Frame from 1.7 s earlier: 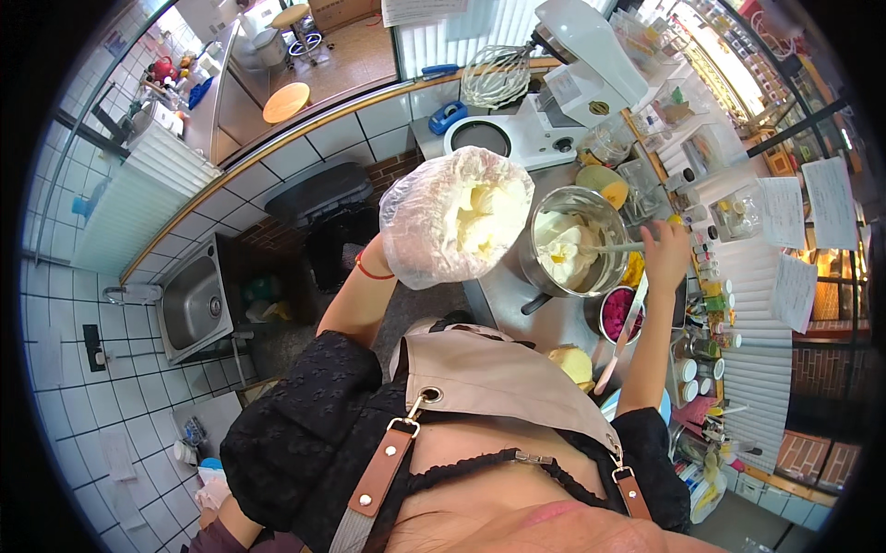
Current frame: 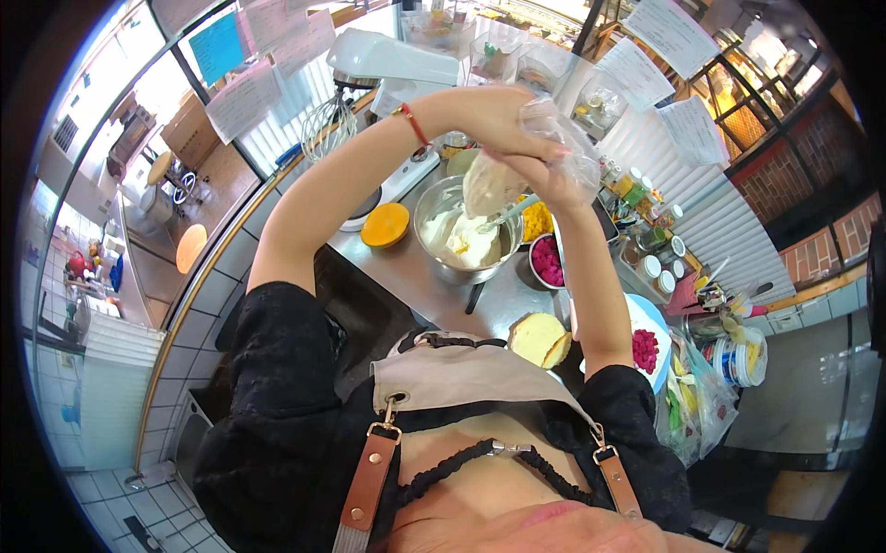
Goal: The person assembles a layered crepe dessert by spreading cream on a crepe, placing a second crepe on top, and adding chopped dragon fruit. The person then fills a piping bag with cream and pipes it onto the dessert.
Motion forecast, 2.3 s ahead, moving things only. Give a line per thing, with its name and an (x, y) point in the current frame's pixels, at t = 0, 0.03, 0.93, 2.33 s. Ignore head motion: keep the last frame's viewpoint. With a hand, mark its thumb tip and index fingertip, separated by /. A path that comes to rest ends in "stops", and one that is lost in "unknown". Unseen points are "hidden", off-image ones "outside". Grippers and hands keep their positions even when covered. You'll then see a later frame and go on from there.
clear piping bag of cream: (509, 169) (512, 171) (491, 238) (700, 410)
left hand: (553, 141)/(549, 129) (558, 153)/(551, 145) (568, 262)/(550, 274) (561, 362)/(560, 360)
right hand: (522, 146)/(516, 130) (523, 148)/(512, 135) (503, 206)/(485, 207) (736, 436)/(725, 419)

